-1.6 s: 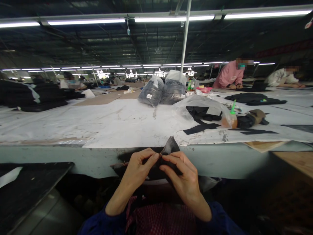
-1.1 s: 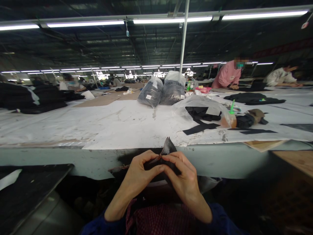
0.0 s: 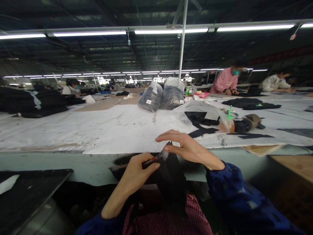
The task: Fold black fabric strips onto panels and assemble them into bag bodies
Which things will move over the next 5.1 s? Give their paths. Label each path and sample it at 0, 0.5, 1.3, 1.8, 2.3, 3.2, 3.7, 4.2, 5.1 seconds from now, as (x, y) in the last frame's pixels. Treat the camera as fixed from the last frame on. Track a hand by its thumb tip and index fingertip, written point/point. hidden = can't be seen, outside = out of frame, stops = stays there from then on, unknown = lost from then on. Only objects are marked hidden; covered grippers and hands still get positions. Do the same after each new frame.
black and brown fabric bag panel: (165, 173) (142, 126) (139, 139) (144, 136) (147, 138) stops
left hand: (160, 161)/(155, 166) (115, 125)/(115, 122) (125, 148)/(122, 147) (166, 149)/(165, 141) (174, 142)/(175, 145) (177, 145)/(176, 148) (177, 146)/(176, 148) (176, 146)/(174, 147) (175, 147)/(174, 149)
right hand: (163, 148)/(157, 146) (163, 155)/(159, 140) (159, 162)/(157, 152) (184, 143)/(179, 135) (181, 143)/(180, 145) (183, 146)/(183, 147) stops

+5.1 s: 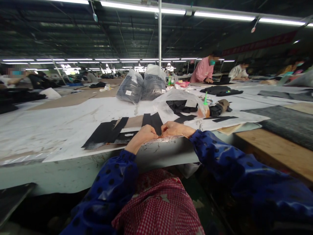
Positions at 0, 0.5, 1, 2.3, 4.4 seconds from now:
right hand: (164, 137)/(165, 137) (160, 124)/(159, 124) (159, 135)/(156, 134) (153, 139)/(153, 134) (151, 134)/(152, 134)

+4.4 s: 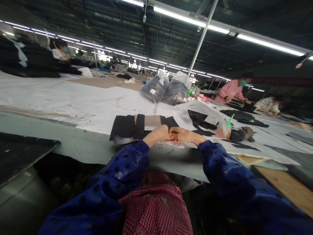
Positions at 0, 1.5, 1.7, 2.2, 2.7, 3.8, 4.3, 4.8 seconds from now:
black and brown fabric bag panel: (146, 129) (153, 125) (154, 126) (154, 125) (155, 126) (155, 125) stops
right hand: (169, 137)/(171, 137) (165, 131)/(172, 133) (165, 136)/(169, 137) (165, 139)/(168, 138) (164, 139)/(168, 138) (161, 140)/(161, 136) (156, 138)/(160, 136) (155, 137)/(152, 137)

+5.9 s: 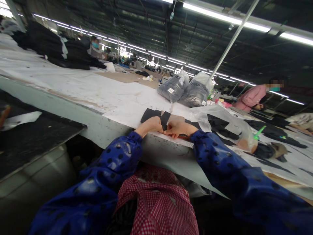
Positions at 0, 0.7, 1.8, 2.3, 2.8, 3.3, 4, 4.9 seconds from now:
left hand: (161, 132)/(159, 132) (160, 130)/(161, 130) (159, 131)/(158, 133) (154, 132)/(154, 132) (154, 129)/(153, 131) (153, 130)/(153, 132) (147, 128)/(145, 130) (145, 129)/(144, 132)
right hand: (163, 134)/(169, 134) (165, 132)/(166, 132) (161, 135)/(166, 134) (162, 135)/(161, 132) (157, 134)/(162, 133) (157, 134)/(157, 134) (153, 132)/(155, 131) (152, 125)/(154, 123)

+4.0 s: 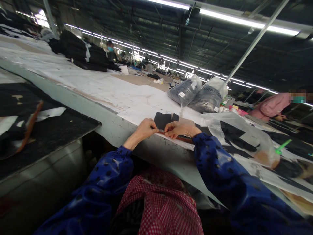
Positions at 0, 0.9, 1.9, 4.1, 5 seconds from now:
black and brown fabric bag panel: (183, 128) (181, 127) (183, 126) (207, 167) (217, 193)
right hand: (164, 135)/(166, 134) (164, 128)/(166, 126) (161, 132)/(162, 130) outside/(288, 150) (279, 171)/(272, 170)

